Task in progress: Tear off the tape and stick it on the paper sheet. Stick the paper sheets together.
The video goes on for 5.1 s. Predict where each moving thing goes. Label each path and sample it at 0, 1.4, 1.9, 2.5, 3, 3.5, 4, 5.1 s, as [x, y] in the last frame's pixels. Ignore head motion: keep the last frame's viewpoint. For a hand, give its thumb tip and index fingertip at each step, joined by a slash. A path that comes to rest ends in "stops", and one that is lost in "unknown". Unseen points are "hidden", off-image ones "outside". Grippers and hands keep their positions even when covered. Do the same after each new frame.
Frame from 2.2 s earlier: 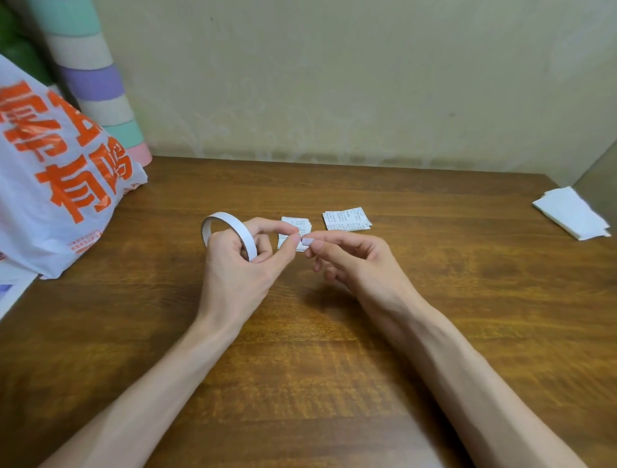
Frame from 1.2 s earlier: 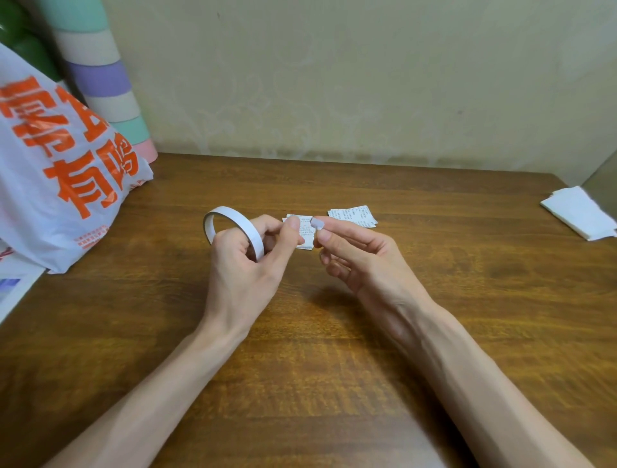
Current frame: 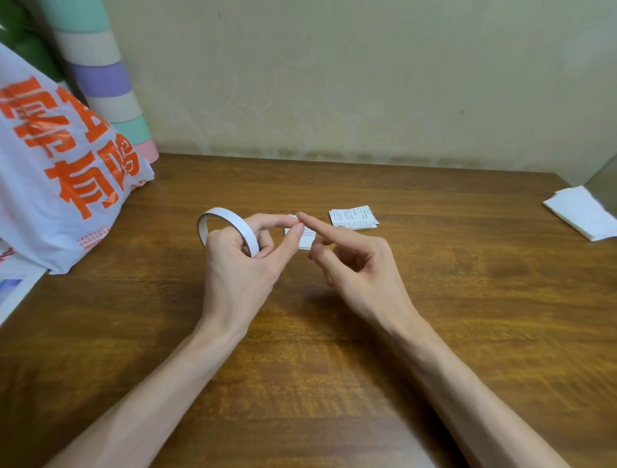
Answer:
white tape roll: [228, 233] [229, 235] [236, 237] [240, 237] [241, 237] [244, 237] [245, 238] [238, 240]
small piece of double-sided tape: [298, 218] [294, 223] [304, 228] [303, 224] [300, 225] [307, 233] [309, 234] [297, 234]
left hand: [300, 223]/[298, 225] [297, 227]/[295, 235] [302, 229]/[301, 236] [304, 226]/[305, 232] [300, 230]/[301, 232] [307, 235]/[306, 239] [304, 237]/[305, 243] [292, 231]/[299, 236]
right hand: [320, 249]/[302, 215] [322, 246]/[296, 226] [323, 239]/[299, 232] [323, 243]/[305, 221] [322, 243]/[302, 223] [324, 241]/[308, 235] [330, 236]/[311, 235] [367, 237]/[358, 214]

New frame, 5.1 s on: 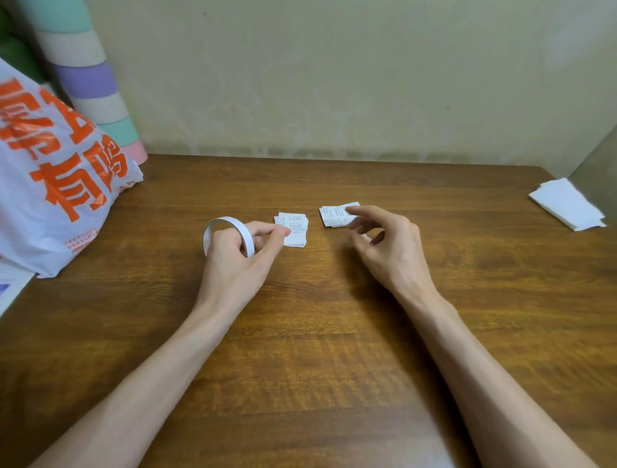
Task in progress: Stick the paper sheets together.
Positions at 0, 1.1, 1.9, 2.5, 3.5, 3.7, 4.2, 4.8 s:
white tape roll: [228, 238] [227, 238] [228, 243] [216, 225] [216, 227] [216, 226] [225, 227] [222, 227]
small printed paper sheet: [340, 214] [286, 237] [303, 277] stops
left hand: [282, 228]/[289, 233] [275, 233]/[272, 210] [292, 274]/[289, 240] [296, 236]/[282, 219] [288, 228]/[285, 228] [283, 222]/[281, 224] stops
right hand: [357, 233]/[348, 210] [301, 241]/[303, 193] [309, 263]/[304, 233] [314, 262]/[293, 234] [311, 260]/[290, 236] [309, 254]/[287, 230] [325, 238]/[289, 231] [335, 228]/[295, 216]

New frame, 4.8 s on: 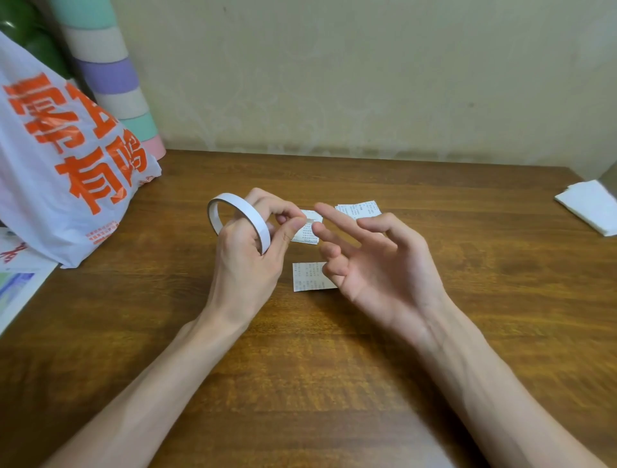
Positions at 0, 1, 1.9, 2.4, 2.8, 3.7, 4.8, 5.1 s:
white tape roll: [239, 223] [260, 233] [249, 254] [249, 256] [253, 252] [248, 256] [245, 250] [246, 251]
small piece of double-sided tape: [305, 218] [320, 233] hidden hidden hidden hidden hidden hidden
left hand: [299, 218]/[297, 219] [301, 215]/[316, 233] [305, 275]/[316, 268] [301, 276]/[314, 269] [303, 270]/[316, 267] [296, 278]/[311, 271] [311, 277]/[302, 262] [310, 279]/[302, 260]
right hand: [353, 227]/[311, 214] [327, 232]/[327, 236] [334, 273]/[320, 258] [333, 272]/[320, 257] [331, 272]/[319, 253] [315, 268]/[316, 252] [307, 268]/[314, 247] [307, 268]/[316, 244]

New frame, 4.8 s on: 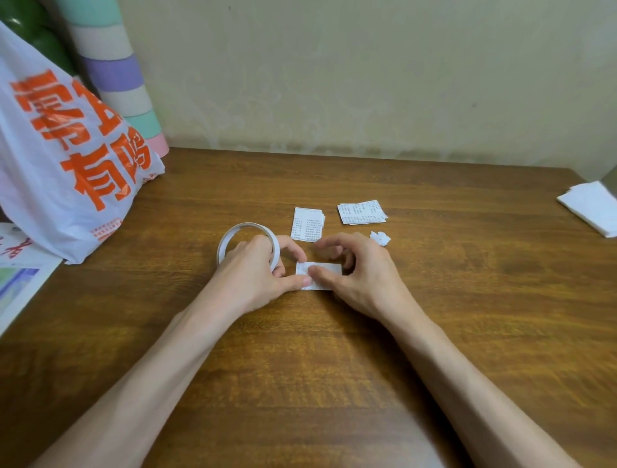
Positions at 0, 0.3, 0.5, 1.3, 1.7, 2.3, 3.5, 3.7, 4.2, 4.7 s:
white tape roll: [248, 248] [249, 249] [248, 249] [244, 247] [233, 229] [236, 231] [235, 236] [236, 236] [237, 239] [243, 243]
small printed paper sheet: [308, 224] [308, 224] [308, 224] [308, 224] [299, 230] [318, 256] [319, 273] stops
left hand: [313, 275]/[304, 260] [313, 277]/[305, 258] [314, 277]/[305, 257] [310, 265]/[301, 252] [295, 216]/[283, 208] [303, 244]/[294, 244] [299, 259]/[298, 239] [299, 262]/[298, 239] [298, 265]/[297, 246] [308, 275]/[307, 266]
right hand: [310, 266]/[317, 245] [310, 266]/[319, 243] [321, 259]/[323, 236] [308, 232]/[315, 218] [304, 237]/[302, 221] [329, 239]/[326, 243] [323, 255]/[326, 259] [324, 258]/[327, 262] [323, 259]/[325, 263] [319, 262]/[325, 265]

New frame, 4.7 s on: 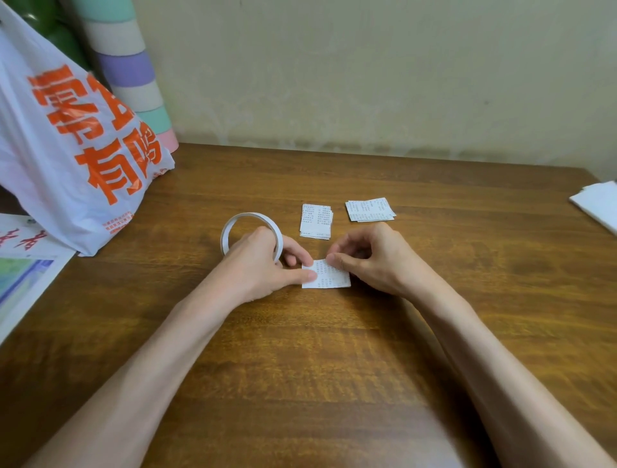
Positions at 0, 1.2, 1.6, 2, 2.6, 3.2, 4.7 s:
white tape roll: [252, 238] [251, 237] [257, 232] [262, 233] stops
small printed paper sheet: [326, 274] [322, 272] [330, 255] [330, 243] [327, 240] stops
left hand: [316, 272]/[315, 263] [323, 272]/[310, 250] [320, 246]/[317, 249] [319, 238]/[324, 238] [321, 235]/[324, 232] stops
right hand: [327, 258]/[333, 261] [322, 278]/[326, 262] [333, 246]/[337, 248] [334, 243]/[335, 245] [335, 239]/[336, 248] [334, 235]/[335, 240] [335, 240]/[335, 245]

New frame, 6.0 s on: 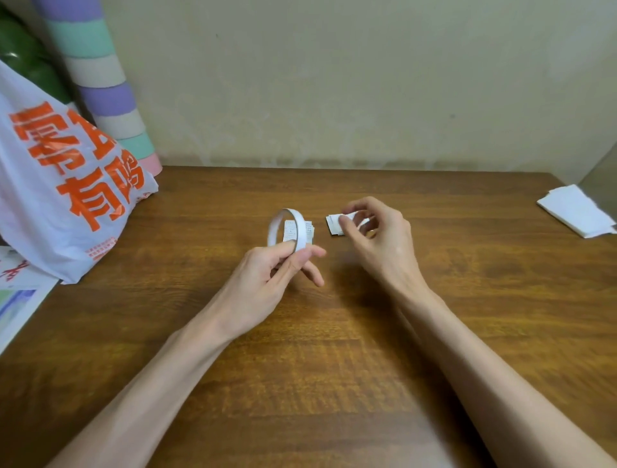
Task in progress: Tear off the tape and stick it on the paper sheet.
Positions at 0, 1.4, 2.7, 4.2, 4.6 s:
white tape roll: [287, 233] [288, 240] [298, 245] [254, 241] [243, 235]
left hand: [310, 249]/[326, 254] [300, 248]/[291, 279] [301, 243]/[316, 267] [307, 244]/[308, 235] [297, 240]/[295, 238]
right hand: [345, 217]/[346, 215] [316, 252]/[314, 242] [322, 239]/[321, 236] [322, 264]/[312, 244] [319, 264]/[304, 242]

